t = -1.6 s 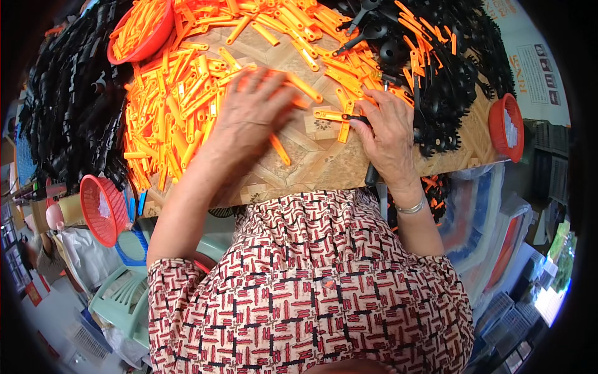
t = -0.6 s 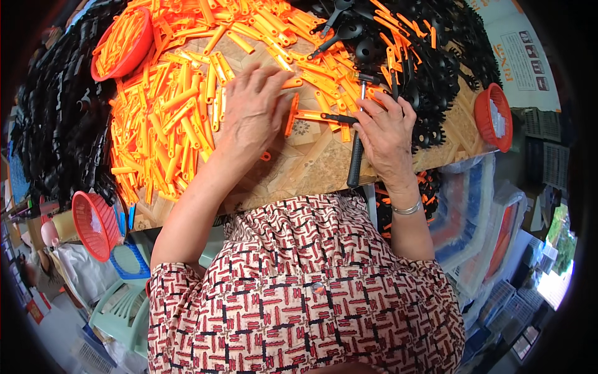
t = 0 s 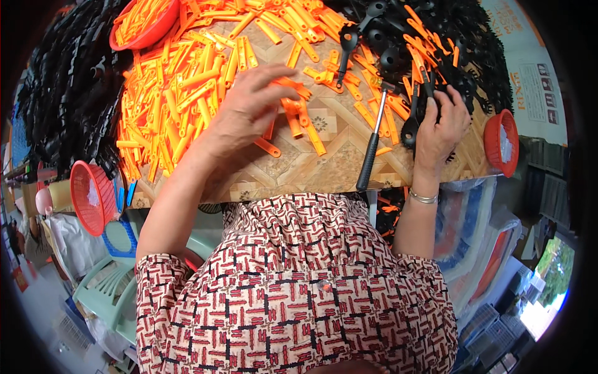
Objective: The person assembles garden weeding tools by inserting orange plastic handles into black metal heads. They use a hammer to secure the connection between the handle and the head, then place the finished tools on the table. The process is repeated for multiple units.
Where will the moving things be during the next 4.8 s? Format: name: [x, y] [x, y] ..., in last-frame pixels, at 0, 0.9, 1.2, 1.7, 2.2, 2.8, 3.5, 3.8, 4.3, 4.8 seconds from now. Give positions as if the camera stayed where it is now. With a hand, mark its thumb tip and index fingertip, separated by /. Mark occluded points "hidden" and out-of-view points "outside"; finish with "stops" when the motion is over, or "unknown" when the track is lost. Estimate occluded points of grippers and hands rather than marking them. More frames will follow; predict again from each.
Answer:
black utensil head: [346, 56] [346, 56] [346, 56] [343, 56] [317, 82] [303, 131] [306, 138] [305, 151] [301, 147] [319, 154]
orange plastic handle: hidden hidden hidden [278, 83] [267, 97] [281, 129] [293, 134] [295, 153] [297, 152] [299, 161]
left hand: [278, 106]/[296, 97] [273, 202]/[274, 186] [269, 97]/[289, 77] [277, 93]/[278, 85] [269, 106]/[267, 95] [272, 135]/[280, 124] [284, 139]/[285, 130] [280, 157]/[289, 142] [284, 159]/[291, 141] [286, 169]/[289, 151]
right hand: [430, 100]/[436, 93] [312, 95]/[315, 98] [307, 96]/[315, 97] [356, 59]/[346, 49] [325, 94]/[321, 93] [309, 133]/[303, 139] [317, 146]/[320, 142] [319, 161]/[322, 159] [299, 166]/[303, 137] [301, 169]/[313, 164]

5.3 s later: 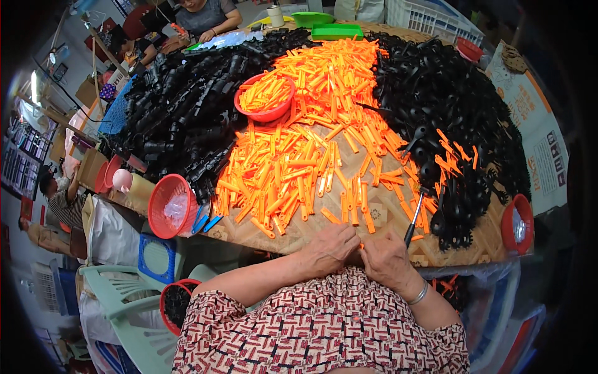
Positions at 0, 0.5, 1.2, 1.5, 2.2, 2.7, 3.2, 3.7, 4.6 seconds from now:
black utensil head: [384, 233] [391, 236] [405, 221] [378, 239] [413, 223] [395, 205] [390, 200] [430, 193] hidden
orange plastic handle: [361, 246] [376, 220] [391, 202] [360, 228] [412, 180] [382, 177] [378, 174] [419, 169] hidden
orange plastic handle: hidden hidden hidden hidden hidden hidden [358, 175] [329, 200] [346, 220]
left hand: [346, 256]/[354, 242] [353, 233]/[360, 204] [372, 152]/[371, 132] [377, 186]/[381, 173] [360, 195]/[358, 188] [375, 185]/[375, 178] [364, 179]/[362, 173] [327, 204]/[325, 197] [344, 223]/[344, 215]
right hand: [361, 252]/[369, 251] [389, 246]/[388, 226] [406, 230]/[412, 218] [382, 247]/[385, 233] [420, 210]/[405, 208] [392, 206]/[389, 202] [387, 205]/[386, 200] [427, 203]/[433, 191] [366, 188]/[369, 181]

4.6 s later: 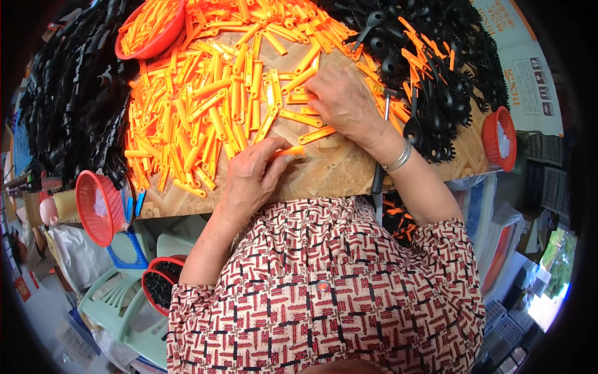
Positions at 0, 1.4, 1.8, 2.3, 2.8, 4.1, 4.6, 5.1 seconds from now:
orange plastic handle: [290, 151] [274, 123] [306, 133] [317, 145] [313, 136] [321, 146] [348, 100] [350, 89]
black utensil head: [370, 24] [352, 38] [323, 120] [331, 146] [325, 139] [330, 147] [375, 115] [374, 108]
left hand: [288, 157]/[286, 146] [271, 129]/[269, 113] [297, 137]/[306, 127] [301, 150]/[312, 141] [301, 142]/[306, 134] [313, 151]/[317, 135] [288, 46]/[296, 42] [318, 23]/[316, 12]
right hand: [310, 101]/[312, 91] [357, 38]/[352, 33] [328, 129]/[342, 140] [332, 152]/[334, 159] [326, 143]/[326, 139] [332, 152]/[333, 147] [381, 128]/[381, 110] [373, 122]/[381, 114]

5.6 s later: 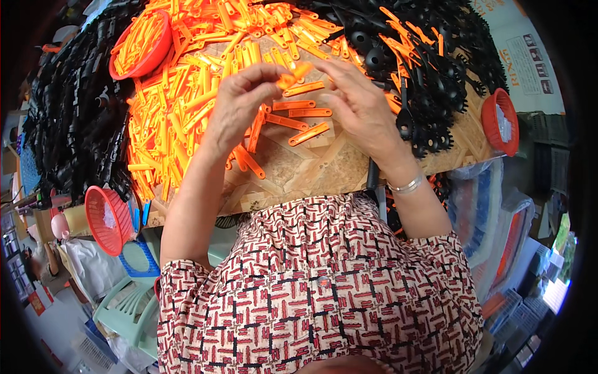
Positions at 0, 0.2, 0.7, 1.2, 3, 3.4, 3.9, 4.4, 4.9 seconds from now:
orange plastic handle: [286, 80] [288, 80] [297, 100] [297, 116] [293, 121] [296, 137] [426, 36] hidden hidden
orange plastic handle: [301, 72] [303, 86] [313, 101] hidden hidden hidden hidden hidden hidden
black utensil head: hidden hidden hidden hidden [310, 124] [318, 138] [450, 54] hidden hidden
left hand: [278, 85]/[288, 74] [281, 96]/[292, 83] [288, 93]/[290, 86] [292, 106]/[304, 106] [284, 126]/[279, 120] [284, 142]/[282, 133] [281, 98]/[287, 84] [279, 88]/[285, 73] [255, 122]/[256, 108]
right hand: [325, 97]/[323, 76] [305, 97]/[302, 92] [310, 97]/[303, 101] [303, 115]/[293, 102] [311, 128]/[304, 117] [308, 146]/[311, 135] [440, 53]/[452, 55] [496, 73]/[503, 70] [317, 48]/[316, 51]

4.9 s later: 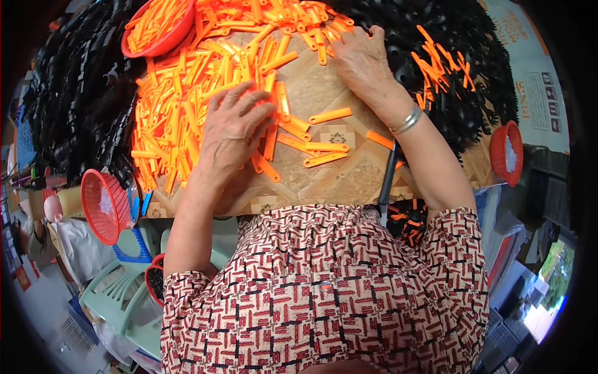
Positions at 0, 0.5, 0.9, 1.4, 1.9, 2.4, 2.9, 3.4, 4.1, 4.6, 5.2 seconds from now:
left hand: [270, 122]/[272, 107] [208, 94]/[209, 83] [308, 184]/[315, 171] [304, 139]/[321, 115] [272, 145]/[277, 122] [284, 118]/[279, 105] [178, 83]/[172, 87] [228, 72]/[219, 69] [214, 71]/[207, 72] [326, 127]/[322, 90] [285, 104]/[292, 74]
right hand: [339, 54]/[338, 56] [321, 74]/[329, 72] [313, 81]/[318, 77] [352, 83]/[354, 78] [310, 118]/[314, 109] [368, 107]/[369, 102] [348, 140]/[352, 130] [340, 134]/[343, 110] [339, 134]/[341, 114] [354, 133]/[353, 117] [378, 128]/[377, 113]

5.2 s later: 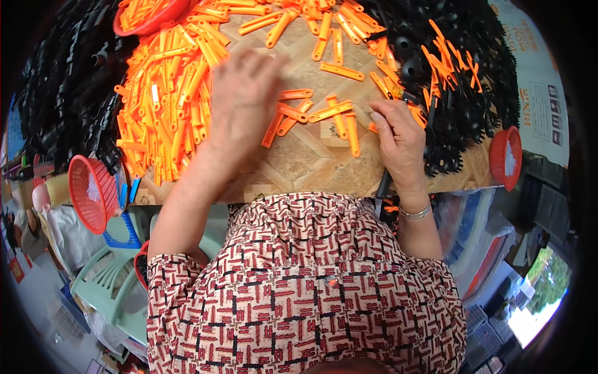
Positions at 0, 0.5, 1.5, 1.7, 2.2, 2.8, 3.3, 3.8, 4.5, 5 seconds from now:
orange plastic handle: [353, 135] [353, 135] [308, 122] [314, 131] [309, 127] [307, 164] [303, 169] [280, 152] [302, 158] [285, 160]
black utensil head: hidden hidden outside outside [326, 101] [306, 133] [306, 156] [293, 154] [309, 157] [307, 162]
left hand: [279, 85]/[288, 55] [250, 99]/[252, 81] [290, 128]/[291, 119] [294, 128]/[297, 118] [283, 110]/[284, 95] [274, 140]/[276, 132] [279, 158]/[285, 144] [263, 162]/[271, 142] [295, 158]/[289, 149] [280, 149]/[279, 142]
right hand: [375, 116]/[375, 101] [347, 131]/[347, 118] outside outside [326, 111]/[317, 113] [307, 144]/[299, 145] [308, 167]/[298, 154] [309, 156]/[295, 141] [315, 161]/[325, 155] [321, 162]/[326, 157]

